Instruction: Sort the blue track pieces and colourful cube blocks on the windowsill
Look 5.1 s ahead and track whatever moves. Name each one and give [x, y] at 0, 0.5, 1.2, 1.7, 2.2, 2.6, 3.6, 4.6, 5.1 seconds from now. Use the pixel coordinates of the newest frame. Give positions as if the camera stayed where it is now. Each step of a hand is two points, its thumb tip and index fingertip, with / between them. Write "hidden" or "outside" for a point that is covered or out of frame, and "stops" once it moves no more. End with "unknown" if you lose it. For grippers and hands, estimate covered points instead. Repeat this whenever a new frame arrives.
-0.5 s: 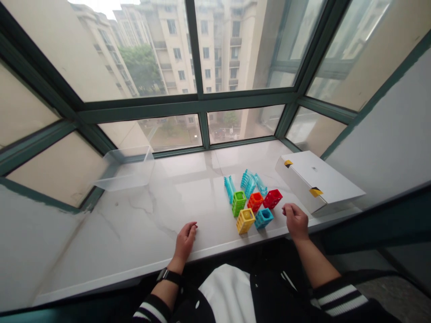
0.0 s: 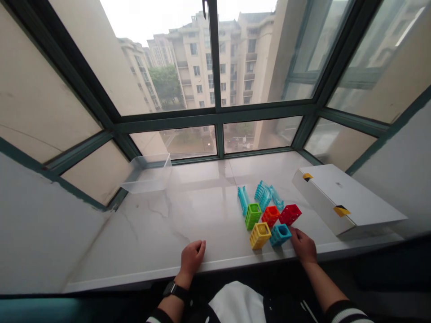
yellow cube block: hidden hidden hidden hidden hidden hidden [210, 232] [200, 229] [189, 223]
yellow cube block: [262, 231] [262, 231] [262, 231] [262, 231] [261, 233] [232, 241] [228, 229] [233, 233] [231, 237]
left hand: [204, 242]/[202, 255] [205, 242]/[203, 254] [206, 242]/[204, 254] [206, 242]/[204, 254] [205, 242]/[202, 255] [220, 252]/[218, 239] [216, 233]/[209, 221] [202, 232]/[203, 222] [189, 235]/[186, 221]
right hand: [291, 230]/[289, 236] [290, 230]/[287, 234] [291, 229]/[289, 235] [304, 219]/[302, 218] [262, 240]/[252, 226] [235, 249]/[231, 237] [226, 234]/[219, 223] [233, 237]/[228, 224] [233, 238]/[229, 223]

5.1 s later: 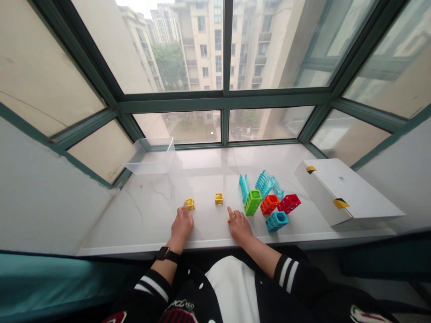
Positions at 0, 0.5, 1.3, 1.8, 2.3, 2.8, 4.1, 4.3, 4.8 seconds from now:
blue cube block: hidden hidden [234, 231] [215, 210] stops
blue cube block: [279, 219] [279, 219] [246, 228] [242, 228] [245, 232] [243, 233] [183, 225] stops
green cube block: [255, 197] [255, 197] [255, 197] [255, 197] [255, 197] [255, 197] [252, 196] [256, 197] [240, 209]
left hand: [190, 216]/[187, 203] [204, 223]/[208, 213] [240, 240]/[240, 222] [214, 215]/[216, 205] [217, 218]/[218, 208] [209, 188]/[204, 191] [186, 228]/[183, 216] [183, 219]/[178, 210] [219, 221]/[221, 208]
right hand: [231, 221]/[228, 208] [245, 219]/[242, 209] [247, 237]/[248, 223] [242, 236]/[243, 224] [245, 239]/[246, 228] [245, 239]/[243, 227] [254, 201]/[249, 191] [260, 202]/[254, 192] [241, 217]/[240, 204]

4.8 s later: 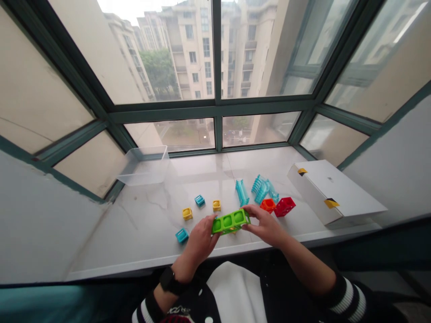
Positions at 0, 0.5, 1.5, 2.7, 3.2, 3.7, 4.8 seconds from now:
green cube block: [217, 225] [217, 225] [206, 225] [198, 223] stops
green cube block: [228, 222] [228, 226] [224, 225] [213, 238] stops
green cube block: [240, 217] [240, 229] [236, 227] [225, 211] stops
orange cube block: hidden hidden hidden hidden hidden [255, 216] [204, 217]
orange cube block: [269, 205] [269, 205] [269, 205] [269, 205] [269, 205] [261, 212] [240, 223]
left hand: [219, 230]/[220, 217] [213, 231]/[214, 218] [210, 229]/[211, 218] [209, 243]/[213, 231] [212, 247]/[213, 230] [217, 240]/[218, 226] [196, 212]/[194, 214]
right hand: [241, 225]/[239, 212] [237, 236]/[233, 225] [231, 234]/[230, 224] [223, 215]/[223, 207] [228, 212]/[227, 199] [262, 215]/[253, 208] [240, 226]/[238, 215]

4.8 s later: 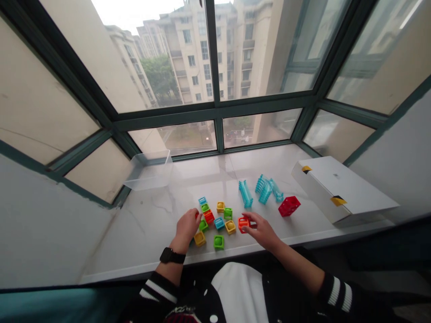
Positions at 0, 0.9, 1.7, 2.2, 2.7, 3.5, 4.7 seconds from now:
blue cube block: [219, 223] [219, 223] [214, 228] [214, 233] [213, 228] [214, 224] hidden
green cube block: [228, 214] hidden hidden hidden [224, 207] [218, 206] [222, 211]
orange cube block: [244, 224] [214, 208] [208, 207] stops
red cube block: [290, 206] [290, 206] [290, 206] [290, 206] [290, 206] [290, 206] [226, 224]
left hand: [200, 214]/[198, 217] [201, 229]/[197, 215] [208, 228]/[208, 221] [207, 229]/[207, 218] [196, 217]/[198, 214] [202, 223]/[202, 213] [221, 234]/[219, 221]
right hand: [244, 227]/[242, 216] [219, 206]/[217, 200] [214, 213]/[212, 204] [212, 210]/[210, 202] [215, 224]/[215, 213] [214, 221]/[211, 212] [226, 222]/[228, 219]

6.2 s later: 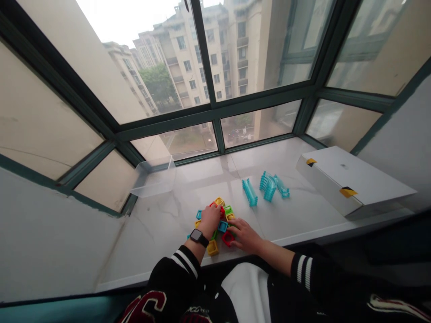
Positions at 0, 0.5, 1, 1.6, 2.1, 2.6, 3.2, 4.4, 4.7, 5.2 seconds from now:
yellow cube block: [219, 202] [219, 202] [219, 202] [204, 204] [195, 206] stops
yellow cube block: [231, 218] [231, 218] [216, 217] [211, 218] [199, 220] stops
blue cube block: [223, 227] [223, 227] [223, 227] [206, 228] [193, 229] stops
blue cube block: [199, 214] [199, 214] [199, 214] [180, 215] [174, 215] stops
blue cube block: [171, 242] [171, 242] [171, 242] [169, 237] [161, 237] stops
green cube block: [204, 214] [204, 214] [204, 214] [189, 216] [180, 218] stops
green cube block: hidden hidden hidden [215, 227] [203, 230] stops
green cube block: [228, 211] [228, 211] [228, 211] [208, 211] [197, 213] stops
orange cube block: [212, 208] [212, 208] [212, 208] [197, 206] [188, 209] stops
red cube block: [228, 239] [228, 237] [214, 236] [212, 237] [199, 241] [195, 240] stops
red cube block: [222, 213] [217, 213] [217, 213] [199, 214] [189, 217] stops
red cube block: hidden [205, 226] [194, 224] [184, 230] [171, 233] stops
straight blue track piece: [250, 192] [250, 192] [250, 192] [247, 190] [248, 189] [238, 206] [241, 213] [246, 216] stops
curved blue track pieces: [268, 186] [268, 186] [268, 186] [268, 186] [268, 186] [268, 186] [268, 186] [263, 187] [247, 192] [229, 210]
left hand: [220, 211]/[220, 209] [208, 222]/[209, 210] [195, 225]/[190, 212] [214, 238]/[213, 223] [201, 238]/[200, 224] [240, 203]/[235, 200] [229, 224]/[222, 214] [261, 178]/[260, 180] [246, 187]/[241, 186] [227, 208]/[222, 206]
right hand: [232, 243]/[226, 230] [232, 242]/[226, 223] [220, 239]/[211, 222] [246, 199]/[244, 190] [245, 196]/[252, 183] [239, 207]/[240, 201] [241, 219]/[241, 214] [260, 179]/[262, 176] [245, 190]/[247, 186] [233, 211]/[234, 206]

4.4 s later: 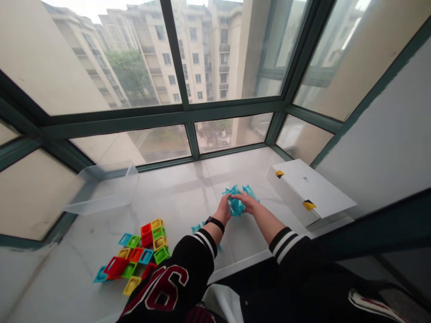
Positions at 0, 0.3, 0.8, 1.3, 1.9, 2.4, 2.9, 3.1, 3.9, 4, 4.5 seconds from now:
curved blue track pieces: [234, 201] [217, 208] [197, 230] [204, 226] [205, 222] [199, 230] stops
wavy blue track piece: [251, 194] [251, 194] [251, 194] [251, 194] [251, 194] [251, 194] [251, 194] [251, 194] [250, 194] [247, 195] [222, 223]
left hand: [234, 191]/[232, 193] [216, 202]/[212, 201] [195, 228]/[189, 225] [202, 230]/[199, 223] [203, 233]/[198, 222] [199, 245]/[188, 224] [197, 243]/[195, 232] [197, 244]/[196, 238] [207, 258]/[198, 230] [207, 257]/[199, 230] [203, 252]/[199, 238]
right hand: [232, 193]/[235, 188] [216, 207]/[218, 200] [202, 230]/[203, 223] [210, 223]/[211, 218] [209, 220]/[210, 212] [200, 230]/[199, 221] [205, 218]/[208, 216] [203, 220]/[210, 224] [249, 200]/[255, 193] [249, 203]/[251, 197] [223, 231]/[223, 222]

